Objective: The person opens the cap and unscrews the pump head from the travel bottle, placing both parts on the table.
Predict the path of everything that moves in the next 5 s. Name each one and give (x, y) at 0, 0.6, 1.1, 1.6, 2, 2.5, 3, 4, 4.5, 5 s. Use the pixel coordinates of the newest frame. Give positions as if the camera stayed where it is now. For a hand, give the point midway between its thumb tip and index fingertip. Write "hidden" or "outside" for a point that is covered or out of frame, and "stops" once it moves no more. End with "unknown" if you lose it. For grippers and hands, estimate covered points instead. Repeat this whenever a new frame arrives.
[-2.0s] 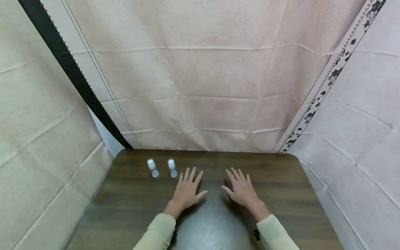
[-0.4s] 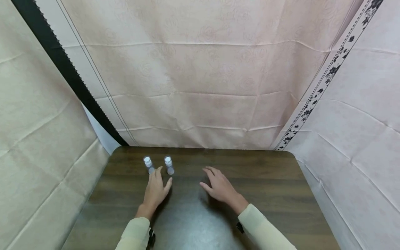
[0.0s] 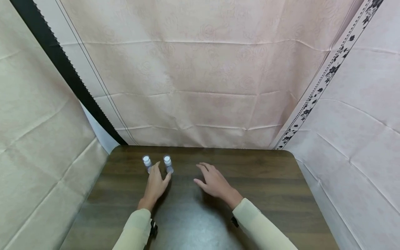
clear travel bottle: (169, 168) (169, 168) (169, 167) (169, 167) (170, 166) (173, 167) (179, 169) (196, 171) (203, 173) (209, 176)
clear plastic cap: (167, 158) (167, 158) (167, 158) (168, 158) (169, 157) (174, 156) (183, 158) (205, 164) (214, 168) (220, 172)
white pump head: (168, 161) (168, 161) (167, 161) (169, 161) (169, 160) (174, 159) (182, 161) (202, 166) (211, 170) (217, 173)
left hand: (163, 167) (166, 163) (168, 164) (170, 165) (170, 164) (174, 165) (181, 167) (196, 173) (203, 174) (208, 176)
right hand: (194, 172) (186, 172) (181, 176) (182, 176) (188, 172) (198, 165) (205, 164) (214, 163) (214, 166) (212, 171)

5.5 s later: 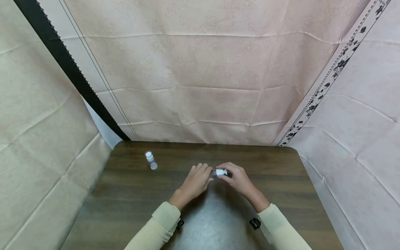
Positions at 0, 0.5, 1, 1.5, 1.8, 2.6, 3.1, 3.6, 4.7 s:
clear travel bottle: (213, 173) (215, 173) (215, 173) (214, 174) (214, 175) (205, 173) stops
clear plastic cap: (224, 172) (226, 172) (226, 172) (226, 172) (227, 174) (229, 169) (230, 166) (229, 161) (224, 164)
right hand: (216, 172) (219, 172) (219, 172) (218, 173) (219, 175) (225, 170) (226, 166) (223, 161) (221, 163)

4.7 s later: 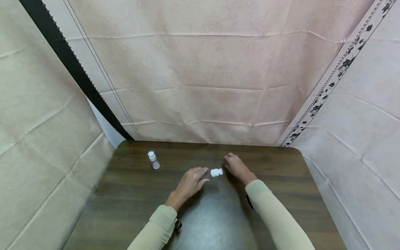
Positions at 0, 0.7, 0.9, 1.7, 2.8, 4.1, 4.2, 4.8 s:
clear travel bottle: (207, 174) (206, 176) (205, 175) (206, 174) (210, 171) (222, 174) stops
white pump head: (216, 172) (214, 173) (215, 173) (215, 171) (219, 169) (231, 173) stops
left hand: (208, 175) (207, 176) (206, 177) (207, 175) (210, 171) (220, 173) stops
right hand: (223, 163) (222, 164) (222, 164) (225, 160) (231, 160) (226, 171) stops

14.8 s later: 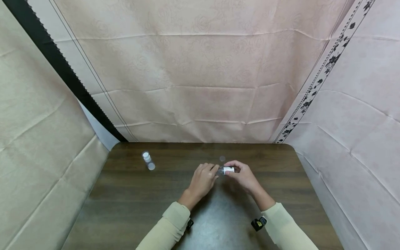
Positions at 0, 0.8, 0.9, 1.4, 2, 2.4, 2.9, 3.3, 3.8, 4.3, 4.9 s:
white pump head: (229, 170) (227, 170) (227, 170) (226, 171) (226, 171) (228, 171) (228, 171) (227, 170) (228, 169) (228, 167) (232, 162)
right hand: (223, 169) (222, 169) (222, 169) (226, 167) (225, 170) (225, 170) (225, 171) (223, 170) (223, 168) (225, 166) (230, 162)

